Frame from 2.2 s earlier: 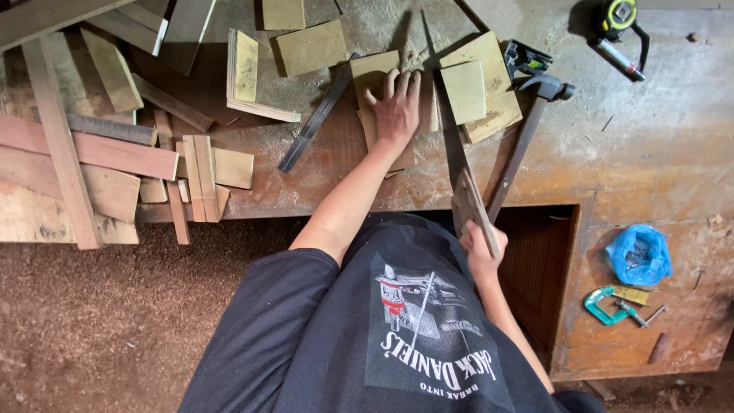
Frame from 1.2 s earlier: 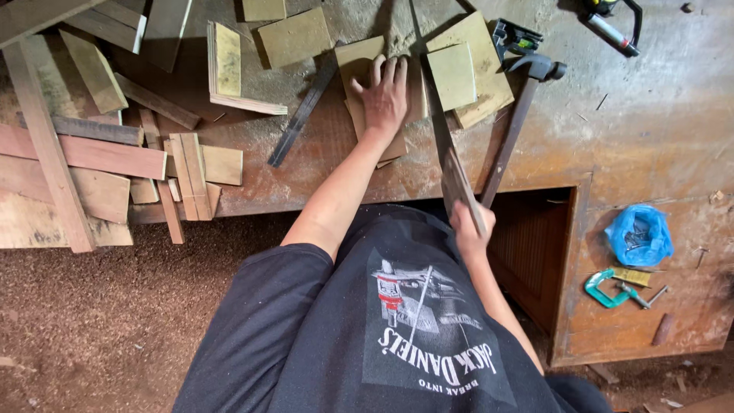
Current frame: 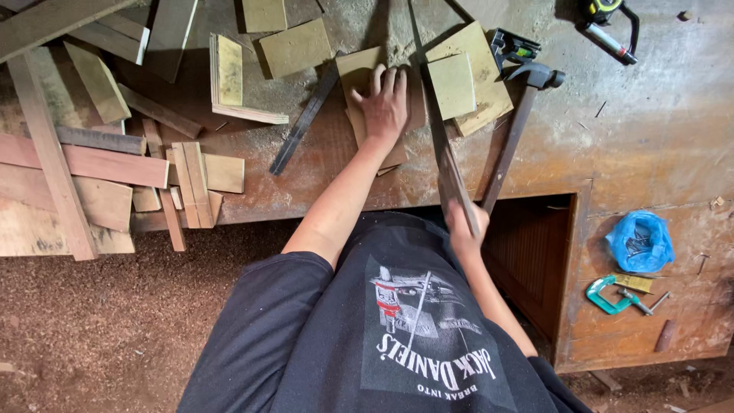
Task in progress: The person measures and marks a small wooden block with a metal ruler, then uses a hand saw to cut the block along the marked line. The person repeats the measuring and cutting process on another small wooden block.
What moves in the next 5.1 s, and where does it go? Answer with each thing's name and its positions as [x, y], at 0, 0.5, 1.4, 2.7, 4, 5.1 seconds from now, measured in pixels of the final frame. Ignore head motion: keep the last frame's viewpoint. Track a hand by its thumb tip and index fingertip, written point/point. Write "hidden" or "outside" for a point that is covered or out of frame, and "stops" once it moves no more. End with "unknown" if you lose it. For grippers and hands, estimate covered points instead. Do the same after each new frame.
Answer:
hand saw with wooden handle: [440, 138] [441, 142] [439, 130] [432, 137] [432, 147] [435, 162]
right hand: [454, 202]/[450, 214] [455, 210]/[451, 215] [452, 205]/[450, 219] [446, 209]/[443, 222] [446, 219]/[443, 232] [451, 236]/[446, 240]

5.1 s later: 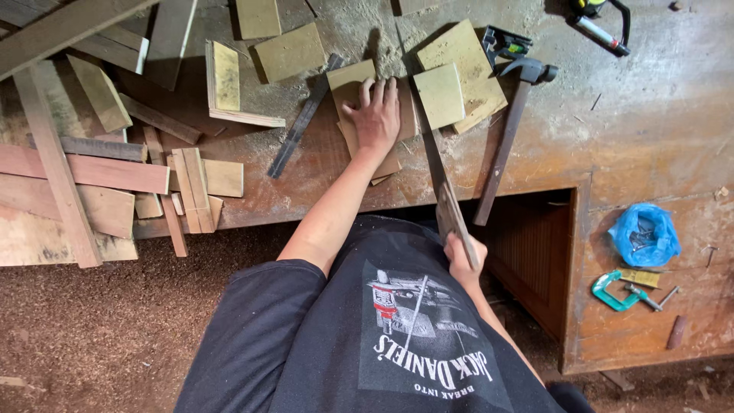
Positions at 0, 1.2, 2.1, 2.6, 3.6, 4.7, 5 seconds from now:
hand saw with wooden handle: [434, 161] [430, 143] [434, 156] [434, 142] [431, 134] [433, 136] [427, 118]
right hand: [453, 234]/[448, 238] [450, 211]/[450, 225] [449, 226]/[446, 236] [448, 214]/[445, 226] [443, 200]/[441, 212] [449, 209]/[448, 222] [444, 180]/[442, 189]

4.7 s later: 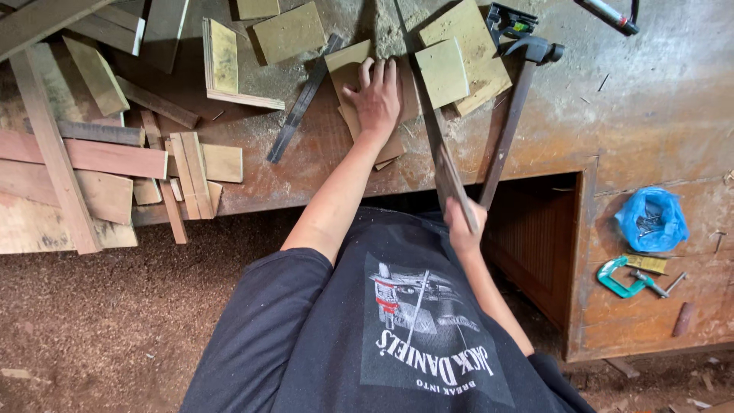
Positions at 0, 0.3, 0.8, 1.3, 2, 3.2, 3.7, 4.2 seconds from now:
hand saw with wooden handle: [434, 128] [427, 110] [435, 149] [424, 107] [430, 124] [434, 133] [434, 132] [431, 125]
right hand: [450, 202]/[449, 215] [445, 172]/[443, 182] [475, 236]/[466, 233] [460, 166]/[453, 190] [463, 186]/[459, 213] [467, 196]/[464, 225] [468, 193]/[465, 221] [471, 185]/[467, 215]

